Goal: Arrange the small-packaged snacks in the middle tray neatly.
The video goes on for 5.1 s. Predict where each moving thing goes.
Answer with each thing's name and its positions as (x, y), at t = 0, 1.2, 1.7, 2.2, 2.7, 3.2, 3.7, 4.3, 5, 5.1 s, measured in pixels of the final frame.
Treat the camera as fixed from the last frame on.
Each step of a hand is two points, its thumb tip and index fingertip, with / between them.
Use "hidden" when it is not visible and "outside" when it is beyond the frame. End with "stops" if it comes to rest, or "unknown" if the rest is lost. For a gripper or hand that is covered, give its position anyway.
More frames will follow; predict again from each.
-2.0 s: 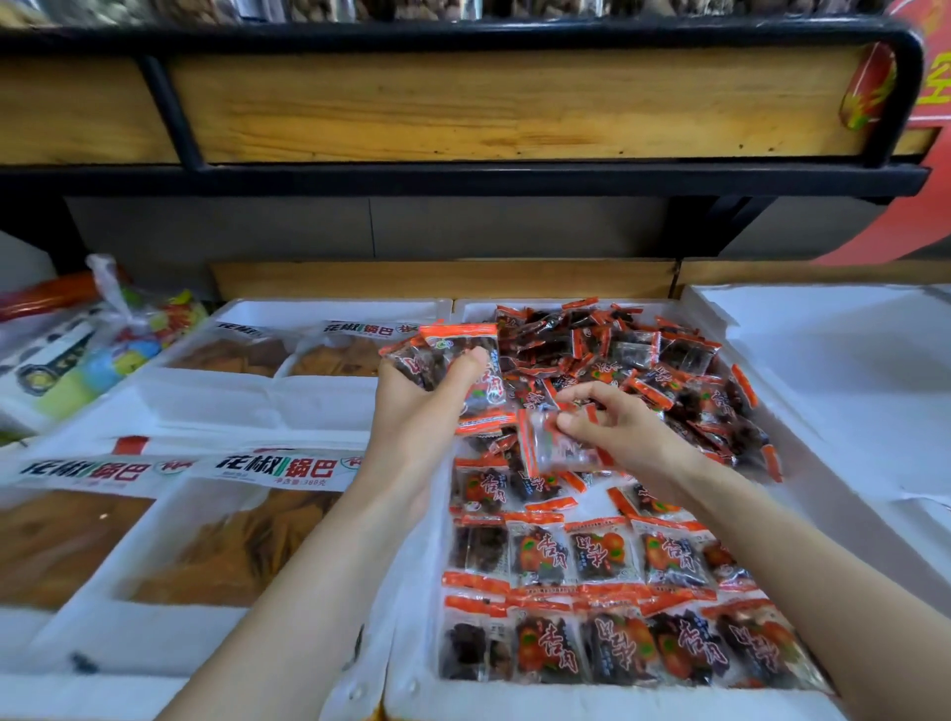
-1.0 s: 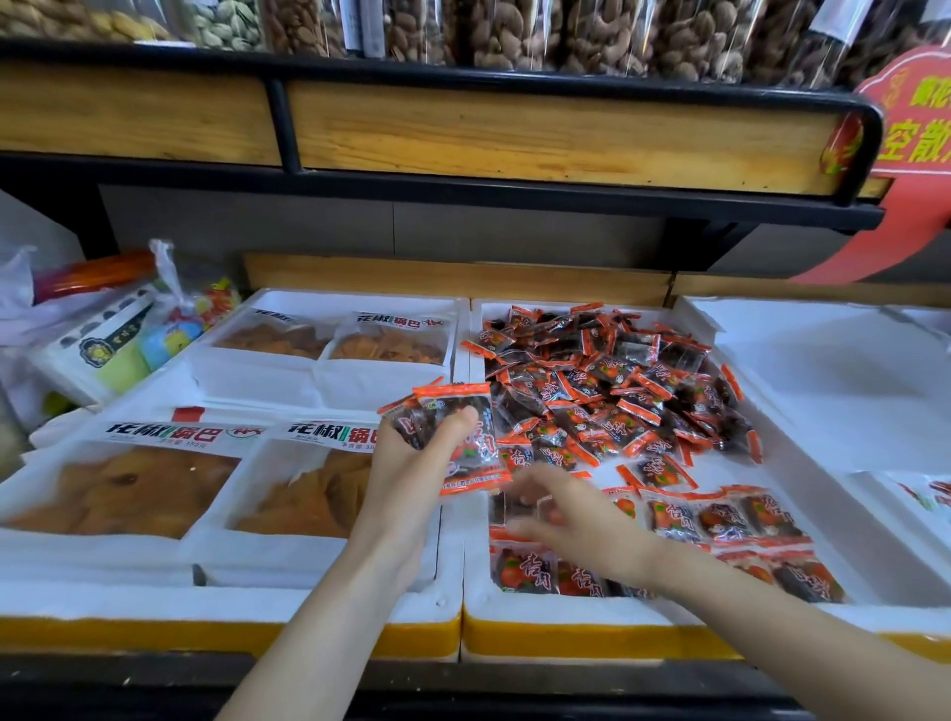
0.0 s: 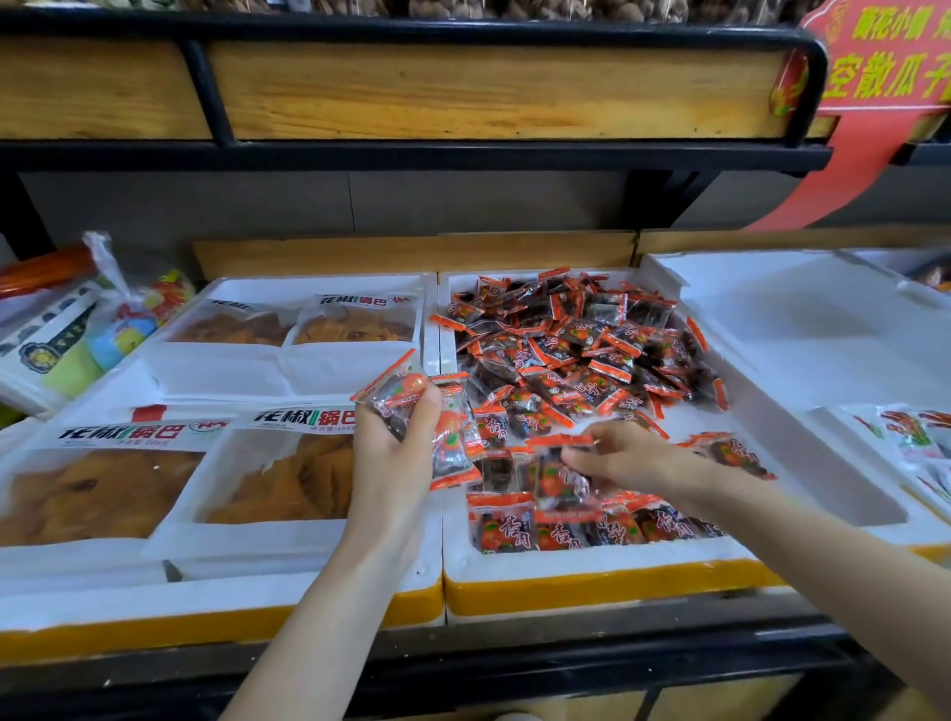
bunch of orange-edged snack packets: (416, 416) (471, 435) (528, 422) (546, 427) (514, 423) (565, 498) (553, 464) (614, 445) stops
orange-edged dried apricot packet: hidden (540, 422) (586, 435) (636, 416) (597, 472) hidden hidden hidden (653, 466) (653, 466)
orange-edged dried apricot packet: hidden hidden hidden hidden hidden (578, 434) (684, 455) (687, 470) (682, 513) (683, 518)
left hand: (435, 387)/(419, 376) (472, 391)/(469, 382) (573, 404)/(551, 389) (609, 424)/(573, 390) (564, 414)/(538, 387) (642, 446)/(587, 406) (589, 404)/(561, 412) (655, 443)/(656, 427) (621, 417)/(606, 435) (622, 413)/(607, 430)
right hand: (554, 455)/(561, 462) (538, 412)/(561, 422) (601, 463)/(595, 446) (646, 410)/(634, 406) (609, 501)/(629, 507) (595, 412)/(584, 434) (693, 429)/(702, 432) (675, 490)/(673, 478) (673, 492)/(690, 509) (670, 499)/(689, 513)

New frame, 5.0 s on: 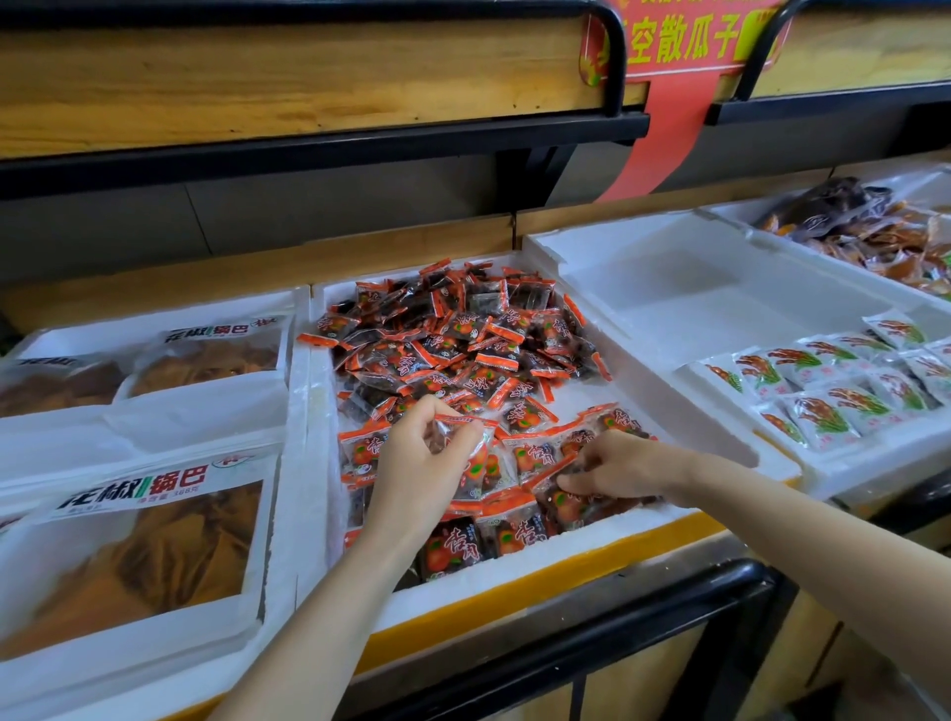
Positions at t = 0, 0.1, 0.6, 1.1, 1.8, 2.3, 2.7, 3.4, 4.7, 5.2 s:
bunch of orange-edged snack packets: (475, 461) (476, 459) (501, 418) (623, 421) (589, 448) hidden hidden hidden hidden hidden
bunch of orange-edged snack packets: hidden hidden hidden hidden hidden hidden (408, 384) (392, 344) (390, 371) (382, 354)
left hand: (481, 420)/(466, 444) (481, 416)/(469, 437) (493, 382)/(495, 390) (588, 496)/(579, 457) (555, 452)/(546, 409) (424, 400)/(399, 367) (410, 387)/(401, 368) (396, 328)/(412, 322) (394, 341)/(414, 348) (414, 345)/(407, 336)
right hand: (554, 481)/(573, 495) (552, 489)/(574, 497) (522, 449)/(520, 422) (611, 394)/(607, 410) (568, 441)/(559, 428) (419, 404)/(427, 367) (456, 385)/(450, 372) (421, 335)/(403, 302) (445, 328)/(425, 318) (415, 351)/(428, 313)

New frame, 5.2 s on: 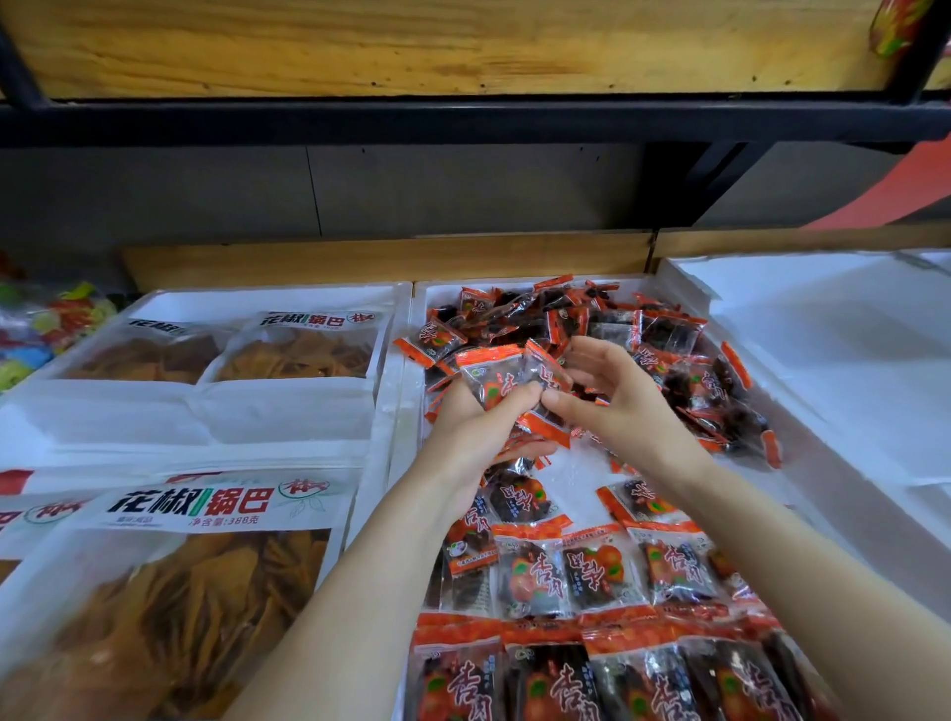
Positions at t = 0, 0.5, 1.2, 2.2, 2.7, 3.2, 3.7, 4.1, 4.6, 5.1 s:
bunch of orange-edged snack packets: (495, 387) (473, 385) (515, 407) (559, 401) (617, 445) (579, 445) (646, 464) (741, 482) (746, 557) (759, 565)
orange-edged dried apricot packet: (547, 389) (599, 509) (599, 567) stops
orange-edged dried apricot packet: hidden hidden (566, 409) (614, 422) (692, 516) (656, 543) (673, 562) stops
left hand: (539, 384)/(528, 369) (506, 377)/(491, 363) (548, 383)/(555, 383) (605, 413)/(607, 391) (646, 440)/(630, 427) (603, 419)/(594, 414) (657, 479)/(664, 445) (685, 546)/(669, 481) (685, 579)/(680, 505) (546, 463)/(523, 425)
right hand: (538, 393)/(557, 343) (575, 481)/(584, 485) (559, 390)/(547, 395) (622, 410)/(604, 392) (681, 506)/(684, 488) (668, 544)/(676, 501) (660, 463)/(656, 449) (733, 436)/(749, 468) (707, 491)/(691, 492) (635, 485)/(658, 466)

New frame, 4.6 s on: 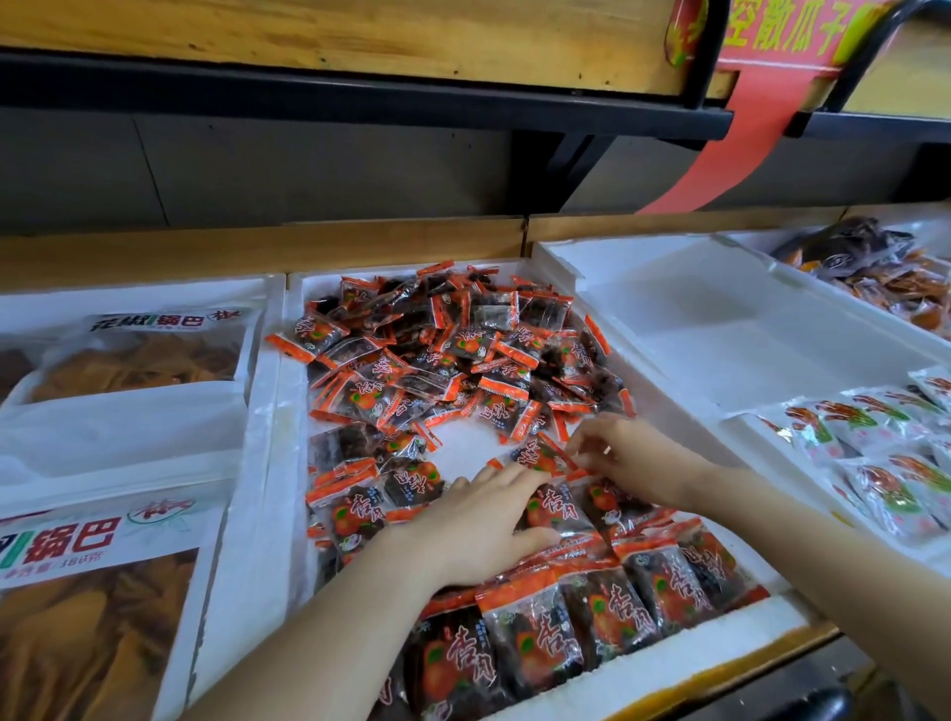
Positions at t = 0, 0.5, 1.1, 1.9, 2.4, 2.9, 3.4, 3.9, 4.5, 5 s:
bunch of orange-edged snack packets: hidden hidden (390, 401) (298, 352) (249, 352) (228, 357) (243, 361) (262, 365) (272, 367) (280, 375)
orange-edged dried apricot packet: hidden (526, 450) (538, 401) (350, 364) (286, 358) (262, 361) (278, 370) (295, 376) (307, 380) (319, 386)
orange-edged dried apricot packet: (354, 508) (354, 508) (354, 508) (354, 508) (353, 527) (337, 511) (345, 564) stops
orange-edged dried apricot packet: (412, 479) (412, 479) (412, 479) (412, 479) (412, 479) (412, 479) (412, 479) (409, 465) (424, 537) (426, 547)
left hand: (561, 526)/(556, 463) (437, 444)/(413, 410) (412, 392)/(407, 409) (330, 339)/(308, 339) (288, 328)/(258, 335) (263, 327)/(233, 329) (276, 335)/(248, 341) (293, 343)/(260, 343) (301, 347)/(267, 348) (314, 353)/(283, 355)
right hand: (578, 448)/(566, 451) (519, 452)/(538, 432) (528, 389)/(542, 380) (381, 359)/(378, 352) (334, 521)/(364, 440) (368, 479)/(373, 476) (361, 480)/(369, 446) (407, 450)/(408, 424) (408, 496)/(396, 483) (412, 525)/(397, 499)

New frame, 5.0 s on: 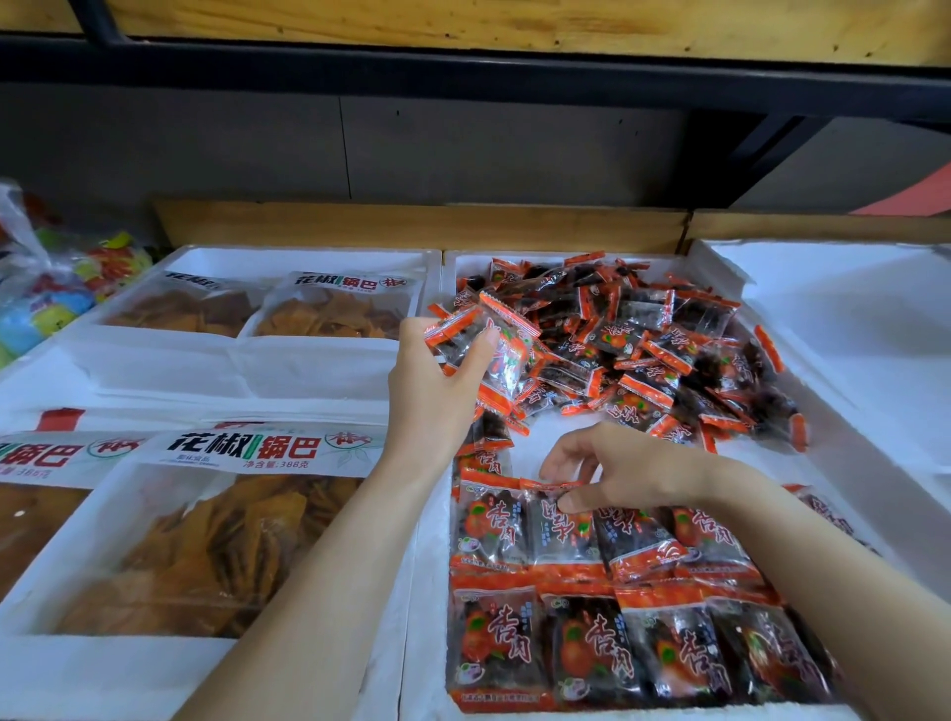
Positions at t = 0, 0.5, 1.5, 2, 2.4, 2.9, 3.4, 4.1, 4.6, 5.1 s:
bunch of orange-edged snack packets: (458, 340) (505, 378) (608, 427) (647, 446) (782, 508) (805, 502) (824, 500) (801, 509) (815, 526) (815, 526)
orange-edged dried apricot packet: (505, 355) (565, 386) (927, 600) (929, 638) (935, 642) (935, 642) (935, 642) (935, 642) (935, 642) hidden
left hand: (492, 325)/(461, 323) (543, 356)/(517, 354) (660, 459)/(622, 394) (680, 462)/(671, 407) outside/(896, 523) (910, 501)/(896, 508) (820, 566)/(784, 486) (802, 526)/(773, 468) (640, 400)/(628, 343) (670, 372)/(637, 350)
right hand: (549, 505)/(536, 477) (552, 389)/(555, 387) (924, 565)/(905, 534) (921, 611)/(911, 549) (856, 492)/(836, 489) (888, 527)/(899, 474) (867, 466)/(849, 454) (788, 471)/(791, 441) (704, 398)/(734, 344) (712, 381)/(720, 346)

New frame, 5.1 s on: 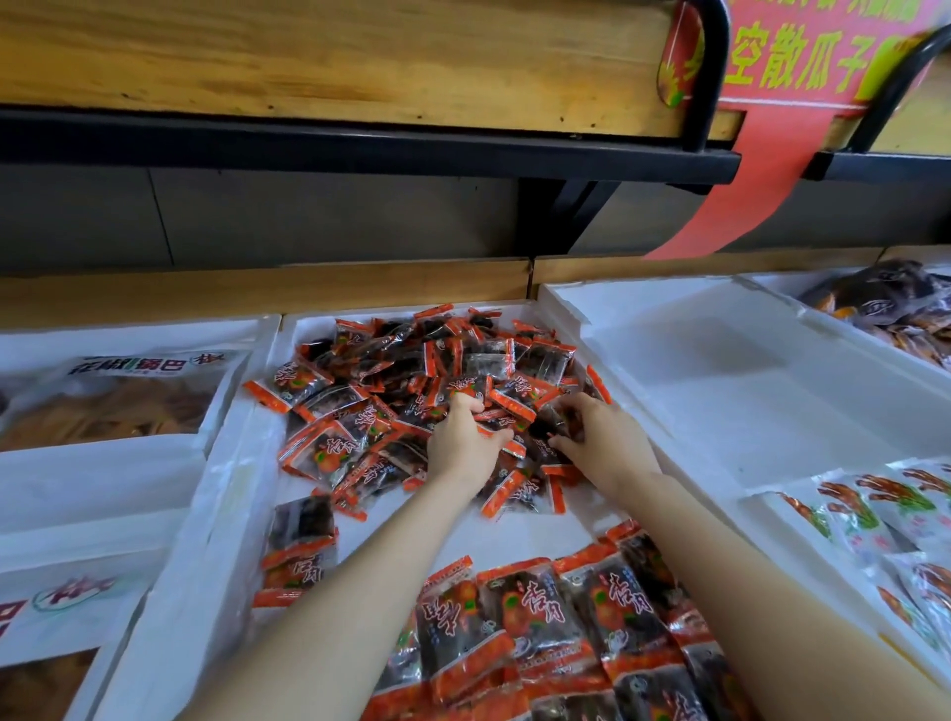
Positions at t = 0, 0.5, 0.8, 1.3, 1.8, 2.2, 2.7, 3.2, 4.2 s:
bunch of orange-edged snack packets: (487, 416) (454, 409) (404, 405) (424, 433) (399, 454) (345, 429) (295, 401) (278, 394) (265, 392)
orange-edged dried apricot packet: hidden (492, 381) (443, 394) (463, 439) (451, 445) hidden hidden hidden hidden
orange-edged dried apricot packet: hidden hidden hidden hidden hidden hidden (428, 376) (364, 533) (357, 557)
left hand: (511, 425)/(481, 405) (447, 385)/(450, 368) (384, 360)/(403, 379) (446, 412)/(436, 424) (428, 453)/(421, 439) (355, 415)/(341, 399) (313, 391)/(285, 375) (302, 389)/(272, 375) (274, 383)/(246, 376)
right hand: (552, 428)/(557, 391) (508, 391)/(503, 368) (440, 429)/(438, 372) (414, 454)/(429, 450) (443, 434)/(433, 451) (445, 374)/(440, 370) (433, 386)/(452, 357) (378, 517)/(394, 525) (298, 557)/(295, 506)

